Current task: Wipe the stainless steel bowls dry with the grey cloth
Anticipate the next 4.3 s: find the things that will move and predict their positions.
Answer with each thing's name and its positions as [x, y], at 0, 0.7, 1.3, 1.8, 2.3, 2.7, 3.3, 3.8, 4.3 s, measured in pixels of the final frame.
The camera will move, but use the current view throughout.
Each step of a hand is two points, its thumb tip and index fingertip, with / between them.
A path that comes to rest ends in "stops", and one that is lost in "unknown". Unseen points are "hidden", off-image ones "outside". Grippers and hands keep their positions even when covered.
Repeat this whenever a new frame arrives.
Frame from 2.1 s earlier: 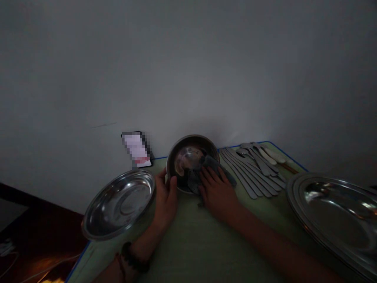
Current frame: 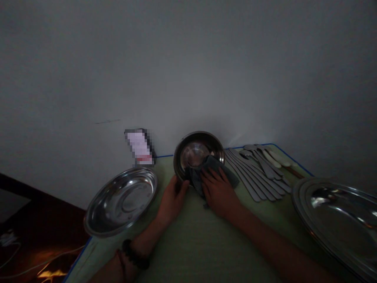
left hand: [188, 180]/[188, 178] [187, 178]/[187, 179] [183, 176]/[183, 178] [187, 180]/[188, 183] [179, 176]/[180, 183] [179, 176]/[184, 187] [180, 180]/[184, 191] [192, 184]/[195, 191] [192, 183]/[191, 185]

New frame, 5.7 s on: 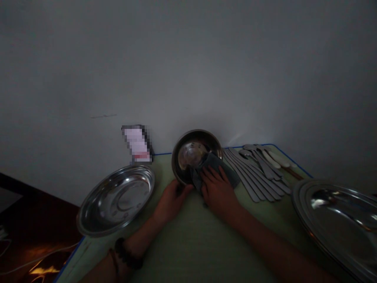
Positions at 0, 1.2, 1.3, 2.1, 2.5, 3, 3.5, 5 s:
small round stainless steel bowl: [197, 159] [199, 158] [197, 160] [196, 159] [196, 160] [197, 160] [194, 163] [193, 167]
grey cloth: [214, 172] [211, 173] [211, 174] [211, 175] [211, 176] [211, 174] [208, 179] [212, 175]
left hand: [192, 185]/[191, 183] [187, 181]/[188, 181] [179, 175]/[180, 178] [181, 178]/[182, 181] [181, 177]/[180, 180] [184, 179]/[184, 180] [178, 179]/[170, 170] [188, 188]/[171, 163]
right hand: [202, 184]/[199, 173] [201, 186]/[197, 175] [200, 187]/[196, 175] [202, 188]/[197, 175] [203, 188]/[195, 177] [204, 190]/[195, 177] [200, 194]/[190, 183] [204, 185]/[201, 171]

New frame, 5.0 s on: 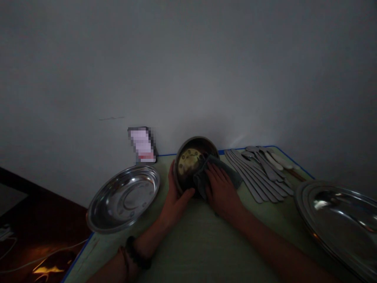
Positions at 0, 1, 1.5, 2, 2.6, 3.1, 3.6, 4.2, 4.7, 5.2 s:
small round stainless steel bowl: [197, 166] [193, 168] [198, 164] [198, 164] [198, 164] [192, 170] [203, 162] [196, 146] stops
grey cloth: [215, 174] [209, 179] [217, 174] [216, 176] [220, 175] [207, 181] [206, 154] [196, 146] [188, 139] [168, 151]
right hand: [208, 183]/[204, 170] [199, 192]/[193, 180] [203, 186]/[203, 173] [201, 187]/[199, 176] [206, 186]/[203, 176] [196, 195]/[191, 181] [191, 157]/[191, 141] [192, 150]/[196, 136] [179, 148]/[176, 131] [160, 169]/[148, 149]

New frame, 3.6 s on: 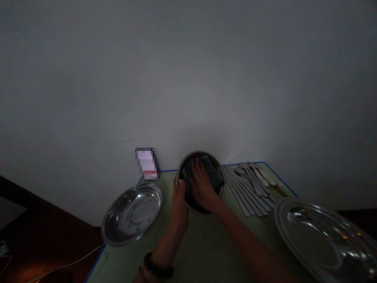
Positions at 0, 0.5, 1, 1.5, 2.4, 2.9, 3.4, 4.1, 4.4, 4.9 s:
small round stainless steel bowl: [200, 182] [195, 168] [194, 167] [195, 169] [196, 172] [201, 174] [193, 171] [179, 160] [175, 156] [179, 154]
grey cloth: [203, 175] [194, 166] [188, 164] [172, 176] [192, 165] [194, 166] [201, 163] [180, 176] [192, 166] [198, 157]
left hand: [180, 179]/[184, 172] [180, 162]/[179, 157] [172, 160]/[177, 160] unknown
right hand: [191, 178]/[191, 163] [191, 170]/[195, 157] [181, 172]/[178, 157] [166, 193]/[157, 175] [182, 177]/[177, 162] [184, 183]/[177, 166] [196, 177]/[197, 160] [179, 182]/[171, 182] [188, 176]/[191, 169] [190, 164]/[191, 162]

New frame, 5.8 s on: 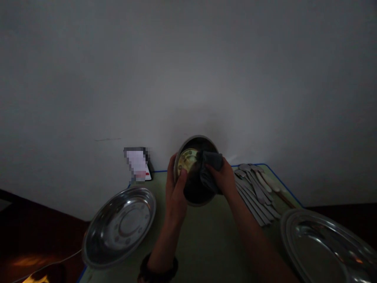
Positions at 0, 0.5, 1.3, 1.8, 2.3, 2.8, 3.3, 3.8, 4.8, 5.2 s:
small round stainless steel bowl: [197, 171] [200, 184] [184, 179] [187, 162] [193, 182] [196, 178] [188, 164] [187, 183] [177, 191] [169, 181]
grey cloth: [210, 168] [214, 163] [203, 168] [202, 166] [214, 175] [215, 162] [212, 168] [211, 164] [200, 170] [195, 175]
left hand: [182, 168]/[176, 154] [188, 171]/[187, 157] [174, 172]/[169, 155] [169, 166]/[162, 153] [180, 170]/[176, 157] [183, 170]/[183, 155] [173, 169]/[164, 150] [177, 174]/[176, 155] [173, 181]/[174, 164] [151, 168]/[152, 156]
right hand: [206, 164]/[214, 158] [209, 158]/[215, 149] [202, 165]/[206, 161] [202, 159]/[205, 157] [211, 168]/[215, 166] [209, 155]/[218, 153] [208, 159]/[213, 157] [204, 158]/[215, 156] [198, 169]/[202, 165] [195, 164]/[198, 160]

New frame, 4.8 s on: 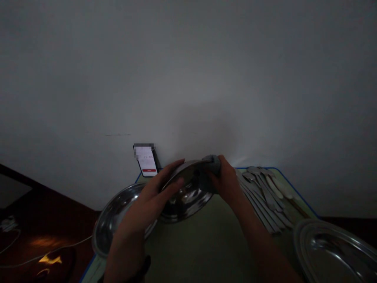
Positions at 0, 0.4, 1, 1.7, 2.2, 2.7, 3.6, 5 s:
small round stainless steel bowl: [186, 190] [178, 179] [195, 174] [190, 160] [202, 174] [192, 162] hidden [203, 183]
grey cloth: [208, 170] [203, 174] [215, 166] [203, 172] [221, 164] [210, 169] [229, 169] [228, 168]
left hand: [183, 179]/[184, 162] [161, 165]/[161, 152] [178, 179]/[176, 158] [178, 168]/[175, 153] [190, 179]/[188, 166] [175, 160]/[182, 155] unknown
right hand: [207, 168]/[210, 165] [203, 163]/[206, 159] [210, 161]/[221, 157] [201, 165]/[204, 159] [218, 159]/[226, 159] [212, 162]/[215, 157] [224, 163]/[231, 158] [224, 161]/[227, 156]

